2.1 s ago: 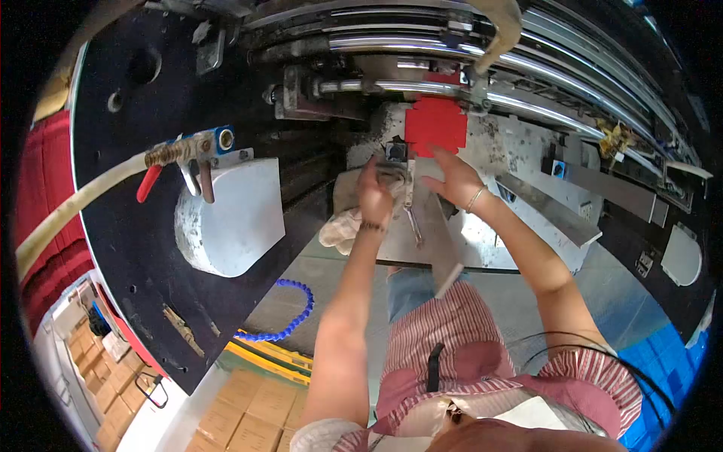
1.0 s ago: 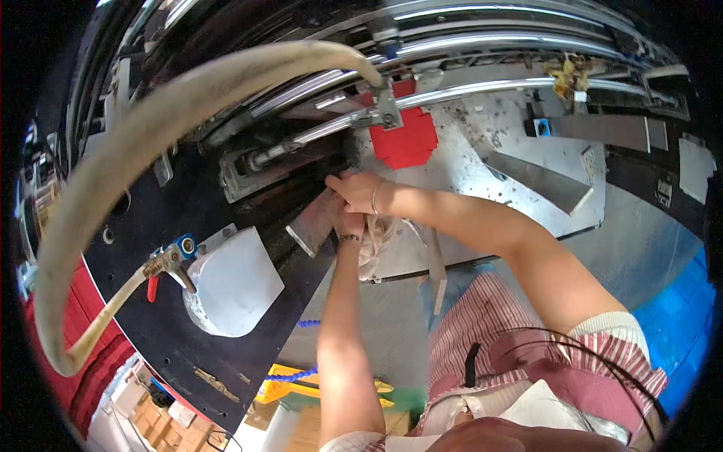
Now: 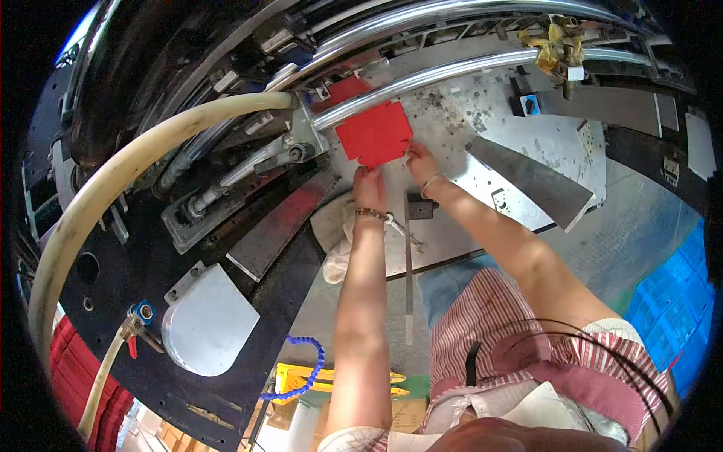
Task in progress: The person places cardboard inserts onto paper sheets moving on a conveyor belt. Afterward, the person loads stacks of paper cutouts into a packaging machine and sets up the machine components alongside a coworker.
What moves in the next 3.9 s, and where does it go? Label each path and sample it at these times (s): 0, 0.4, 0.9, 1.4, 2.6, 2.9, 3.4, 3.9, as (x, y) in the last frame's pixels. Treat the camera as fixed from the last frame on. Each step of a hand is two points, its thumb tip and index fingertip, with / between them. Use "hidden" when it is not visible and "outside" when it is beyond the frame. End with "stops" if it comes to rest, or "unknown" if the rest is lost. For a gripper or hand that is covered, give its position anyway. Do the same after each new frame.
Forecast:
left hand: (377, 169)/(368, 150) (372, 160)/(370, 154) (380, 355)/(372, 321) (195, 438)/(173, 440) unknown
right hand: (406, 162)/(405, 143) (401, 161)/(401, 149) (474, 192)/(465, 173) outside unknown

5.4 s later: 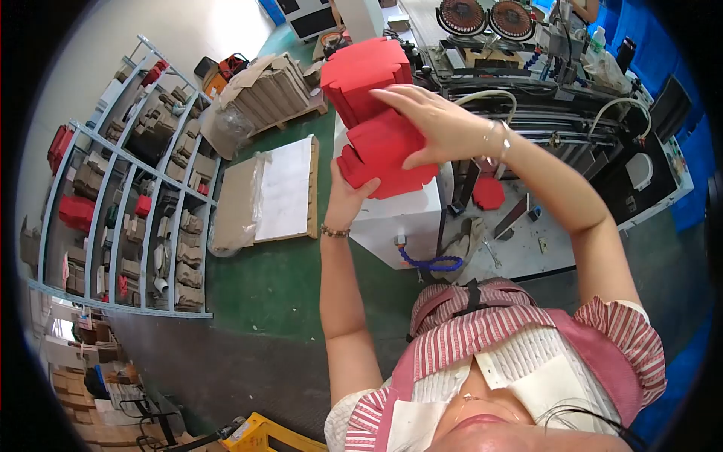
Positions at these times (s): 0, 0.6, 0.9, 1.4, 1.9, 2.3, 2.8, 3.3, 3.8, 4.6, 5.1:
stack of red paper cutouts: (387, 155) (385, 163) (396, 164) (400, 170) (491, 136) (531, 146) (498, 185) (492, 188) (486, 197) (488, 191) (492, 185)
left hand: (379, 177)/(353, 154) (365, 188)/(324, 168) (386, 196)/(355, 165) (390, 196)/(356, 171) (475, 142)/(452, 128) (521, 158)/(503, 140) (491, 188)/(483, 187) (482, 187)/(474, 185) (474, 192)/(469, 191) (475, 193)/(480, 190) (478, 191)/(483, 187)
right hand: (411, 155)/(383, 85) (408, 172)/(389, 130) (422, 173)/(421, 138) (425, 179)/(424, 143) (510, 132)/(507, 113) (545, 152)/(547, 135) (504, 186)/(505, 181) (495, 186)/(498, 183) (488, 193)/(494, 191) (494, 220)/(497, 221) (498, 204)/(502, 205)

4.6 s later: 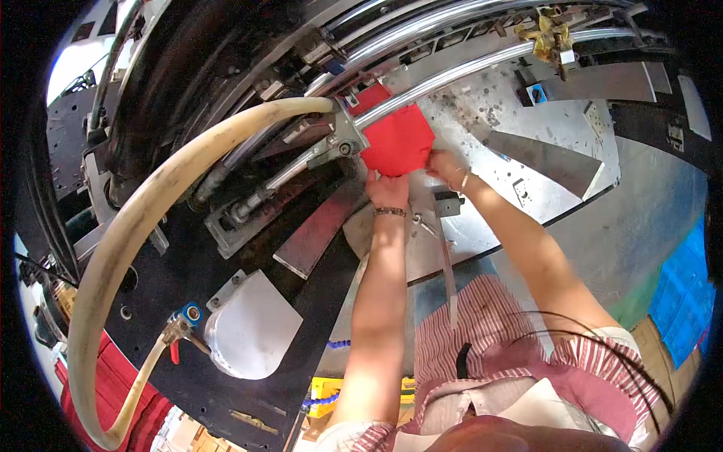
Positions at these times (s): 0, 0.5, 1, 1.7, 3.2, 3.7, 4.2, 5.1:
stack of red paper cutouts: hidden hidden hidden (112, 378) outside (403, 227) (393, 149) (397, 143)
left hand: (370, 162)/(381, 145) (374, 156)/(382, 140) (370, 162)/(380, 149) (409, 270)/(396, 254) outside (383, 336)/(303, 294) (371, 167)/(361, 152) (366, 147)/(365, 139)
right hand: (428, 172)/(434, 172) (422, 165)/(433, 157) (424, 165)/(428, 161) (484, 172)/(487, 154) unknown

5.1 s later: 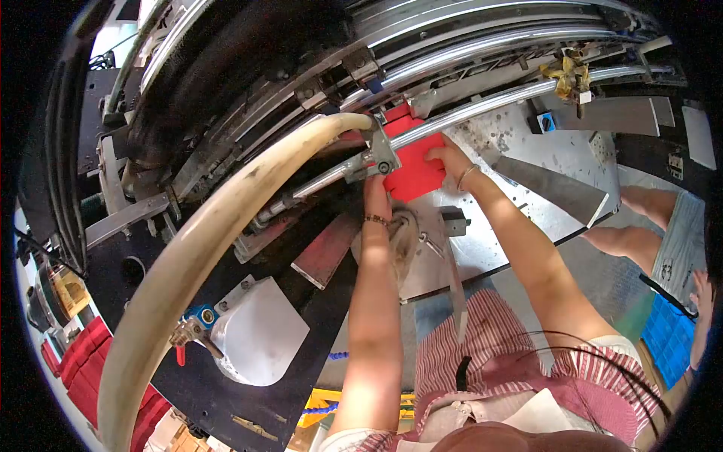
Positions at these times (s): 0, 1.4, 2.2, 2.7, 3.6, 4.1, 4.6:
stack of red paper cutouts: (103, 401) (103, 401) (103, 401) (103, 401) (105, 426) outside (427, 259)
left hand: (382, 164)/(379, 155) (411, 193)/(396, 203) (414, 191)/(404, 200) (443, 359)/(430, 326) (115, 430)/(104, 409) outside (396, 296)/(360, 244)
right hand: (425, 154)/(422, 138) (440, 185)/(448, 185) (438, 183)/(446, 183) (523, 231)/(518, 209) unknown

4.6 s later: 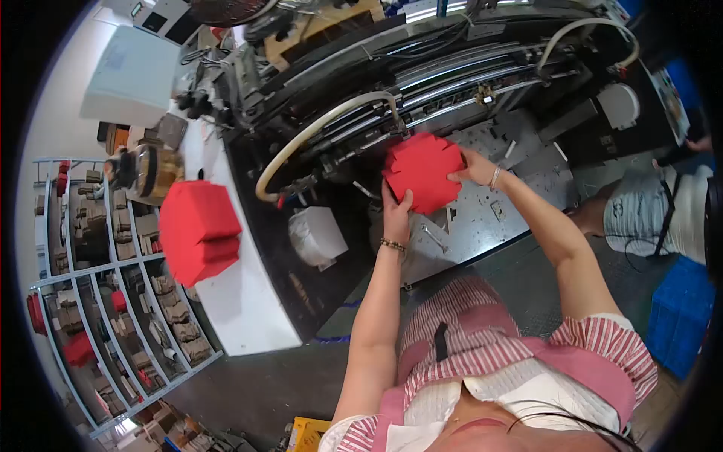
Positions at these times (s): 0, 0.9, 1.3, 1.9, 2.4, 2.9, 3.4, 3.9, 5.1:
stack of red paper cutouts: (424, 173) (411, 164) (411, 164) (409, 165) (409, 165) (410, 164) (410, 163) (410, 160) (415, 166)
left hand: (410, 188)/(391, 172) (396, 166)/(391, 161) (395, 163)/(394, 161) (414, 188)/(404, 201) (414, 191)/(402, 203) (411, 192)/(403, 201) (413, 191)/(403, 201) (409, 188)/(395, 173) (169, 256)/(178, 241)
right hand: (447, 177)/(438, 147) (423, 158)/(424, 147) (423, 155)/(422, 149) (433, 184)/(439, 185) (436, 185)/(437, 184) (438, 182)/(440, 182) (441, 185)/(440, 185) (432, 180)/(437, 182) (183, 229)/(202, 204)

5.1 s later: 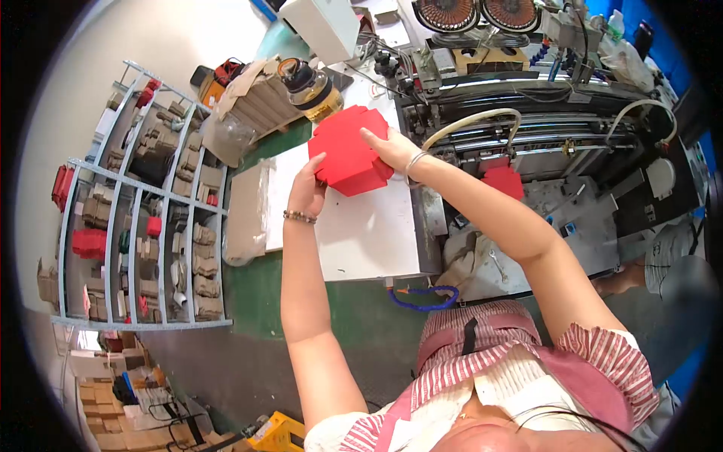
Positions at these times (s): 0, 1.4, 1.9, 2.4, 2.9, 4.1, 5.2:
stack of red paper cutouts: (350, 149) (367, 215) (370, 220) (352, 229) (357, 229) (363, 214) (521, 187)
left hand: (320, 153)/(328, 149) (366, 257)/(329, 223) (369, 261)/(314, 219) (365, 258)/(324, 220) (369, 261)/(320, 222) (352, 255)/(316, 229) (513, 186)/(500, 176)
right hand: (359, 133)/(367, 132) (396, 241)/(391, 168) (397, 251)/(397, 168) (359, 269)/(316, 204) (361, 266)/(323, 198) (387, 231)/(383, 187) (539, 176)/(534, 170)

